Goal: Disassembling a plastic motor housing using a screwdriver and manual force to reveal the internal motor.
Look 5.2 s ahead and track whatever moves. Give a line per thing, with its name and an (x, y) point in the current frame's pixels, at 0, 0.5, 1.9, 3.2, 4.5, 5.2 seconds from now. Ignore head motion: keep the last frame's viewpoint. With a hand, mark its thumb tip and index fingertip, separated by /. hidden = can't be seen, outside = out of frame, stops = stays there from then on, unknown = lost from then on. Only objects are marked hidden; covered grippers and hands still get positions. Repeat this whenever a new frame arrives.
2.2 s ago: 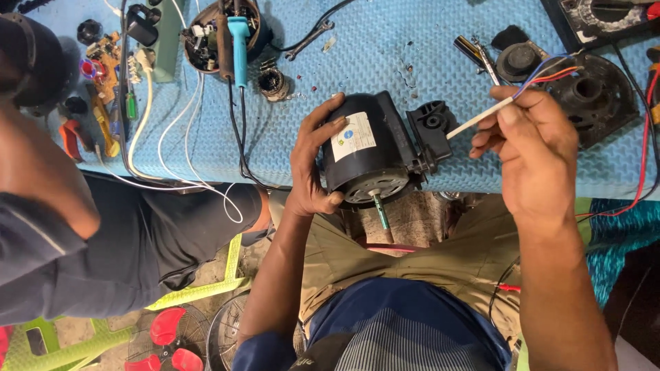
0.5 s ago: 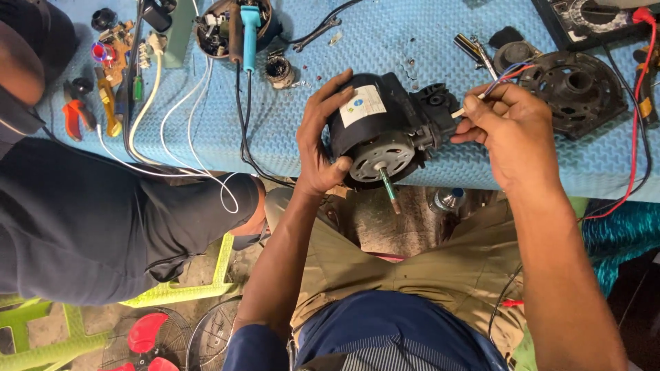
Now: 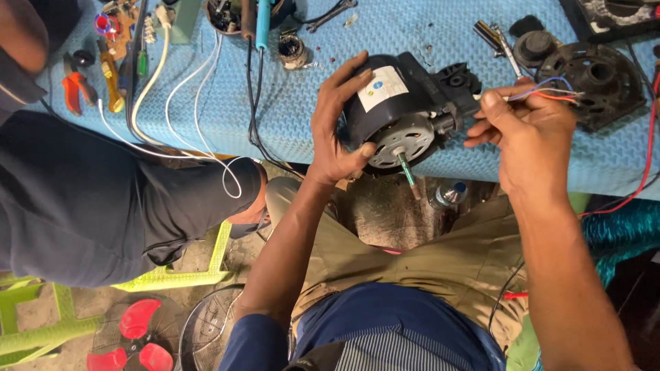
fan motor in black plastic housing with white cable: (392, 111) (400, 115) (404, 113) (414, 114) stops
left hand: (372, 152)/(369, 80) (386, 156)/(377, 87) (395, 154)/(383, 84) (401, 158)/(392, 85) (413, 158)/(391, 88) (409, 155)/(389, 88)
right hand: (486, 99)/(484, 100) (452, 145)/(453, 136) (449, 135)/(450, 141) (467, 145)/(466, 135) (459, 150)/(457, 164) (406, 222)/(412, 196)

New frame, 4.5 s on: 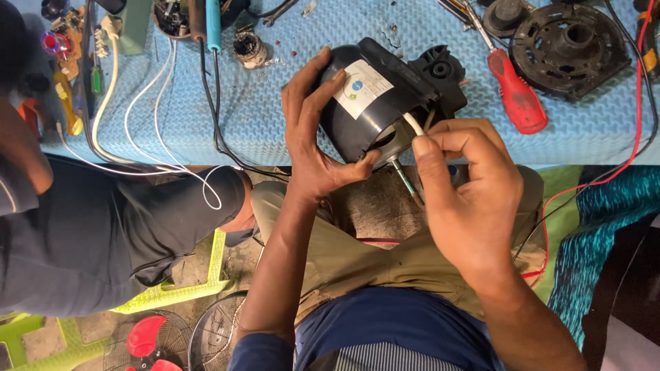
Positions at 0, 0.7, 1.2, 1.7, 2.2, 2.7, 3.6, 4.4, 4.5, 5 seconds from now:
fan motor in black plastic housing with white cable: (371, 102) (374, 103) (369, 100) (369, 100) (356, 100) (347, 86) (320, 93) (324, 92) (329, 92) (345, 58)
left hand: (378, 152)/(344, 77) (373, 149)/(340, 78) (364, 152)/(340, 74) (351, 155)/(341, 72) (326, 141)/(331, 66) (302, 74)/(300, 36) (350, 153)/(242, 88) (345, 130)/(259, 69) (348, 130)/(261, 67) (358, 138)/(267, 56)
right hand: (425, 139)/(425, 155) (374, 225)/(378, 196) (463, 185)/(446, 178) (438, 129)/(443, 92) (439, 110)/(425, 89) (416, 96)/(423, 72) (401, 100)/(391, 75) (395, 117)/(404, 86) (400, 119)/(409, 87) (411, 93)/(433, 79)

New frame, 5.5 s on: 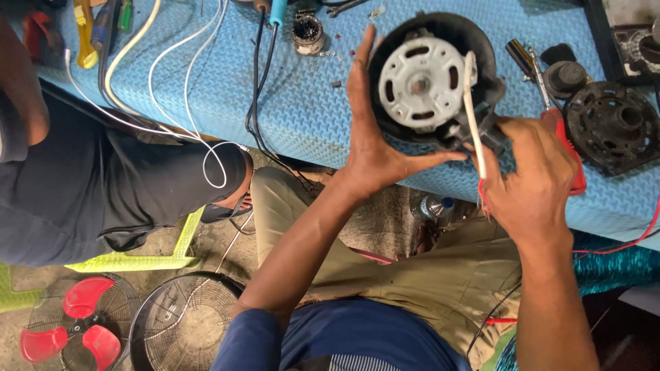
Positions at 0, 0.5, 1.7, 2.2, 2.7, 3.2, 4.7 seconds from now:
fan motor in black plastic housing with white cable: (431, 78) (453, 89) (447, 96) (447, 103) (459, 111) (480, 119) (463, 134)
left hand: (460, 163)/(363, 44) (453, 156)/(392, 74) (456, 152)/(396, 82) (452, 152)/(397, 91) (458, 153)/(409, 102) (452, 175)/(408, 95) (430, 160)/(428, 73)
right hand: (480, 133)/(493, 131) (485, 157)/(503, 139) (413, 137)/(464, 63) (413, 143)/(450, 53) (427, 146)/(472, 68) (459, 163)/(534, 95) (431, 190)/(501, 133)

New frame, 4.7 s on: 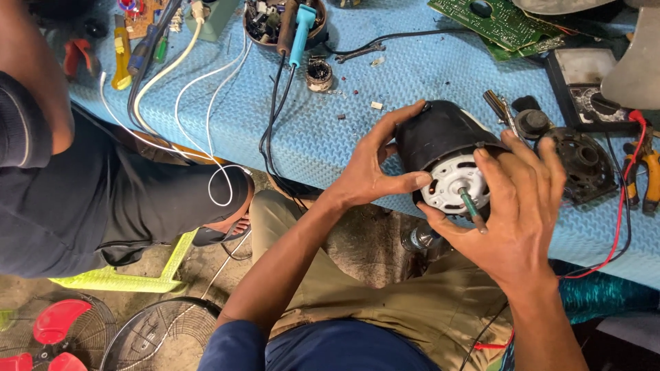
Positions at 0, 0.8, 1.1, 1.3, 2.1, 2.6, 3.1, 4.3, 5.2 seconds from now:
fan motor in black plastic housing with white cable: (450, 155) (435, 223) (453, 221) (452, 224) (460, 229) (462, 251) (460, 268) (399, 331) (398, 329)
left hand: (423, 175)/(422, 107) (367, 179)/(426, 167) (387, 180)/(423, 159) (394, 191)/(430, 161) (386, 236)/(430, 161) (422, 294)/(456, 187) (415, 311)/(443, 210) (357, 340)/(407, 290) (359, 352)/(395, 295)
right hand: (424, 202)/(480, 154) (432, 301)/(475, 236) (470, 287)/(513, 212) (485, 283)/(512, 211) (490, 290)/(523, 212) (496, 324)/(522, 230) (500, 333)/(529, 251) (433, 357)/(410, 300) (440, 351)/(407, 304)

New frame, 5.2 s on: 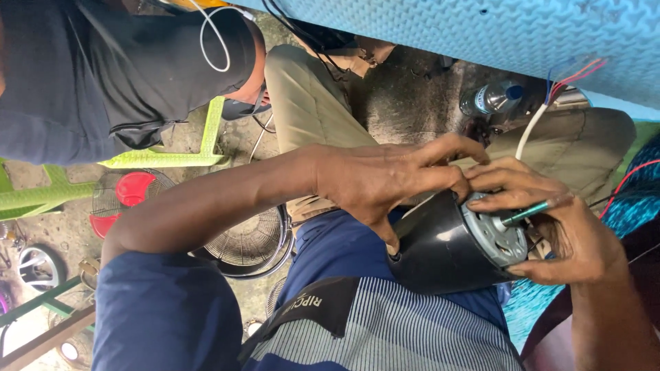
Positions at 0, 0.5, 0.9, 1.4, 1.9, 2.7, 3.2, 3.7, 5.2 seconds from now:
fan motor in black plastic housing with white cable: (457, 242) (458, 243) (456, 240) (457, 240) (459, 247) (418, 234) (395, 249) (456, 135) outside
left hand: (400, 263)/(460, 203) (401, 276)/(464, 206) (391, 266)/(463, 213) (386, 267)/(445, 216) (421, 191)/(456, 149) (369, 224)/(427, 173) (338, 246)/(392, 174) (337, 100)/outside unknown
right hand: (515, 273)/(474, 210) (497, 194)/(475, 204) (494, 175)/(480, 196) (480, 175)/(467, 199) (473, 204)/(448, 210) (455, 283)/(475, 187) (411, 304)/(459, 203) (500, 231)/(595, 58) unknown

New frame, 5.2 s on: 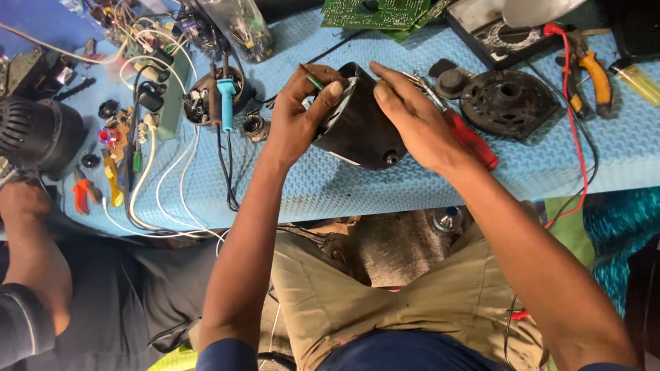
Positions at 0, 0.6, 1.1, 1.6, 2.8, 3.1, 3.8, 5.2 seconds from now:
left hand: (336, 88)/(342, 85) (337, 91)/(344, 82) (328, 85)/(330, 87) (319, 92)/(323, 83) (314, 94)/(319, 95) (308, 96)/(302, 116) (304, 108)/(310, 89) (314, 144)/(315, 89)
right hand: (381, 92)/(368, 65) (364, 175)/(395, 89) (371, 171)/(396, 88) (392, 154)/(391, 89) (367, 172)/(386, 94) (369, 176)/(380, 97) (396, 152)/(387, 88) (391, 148)/(387, 98)

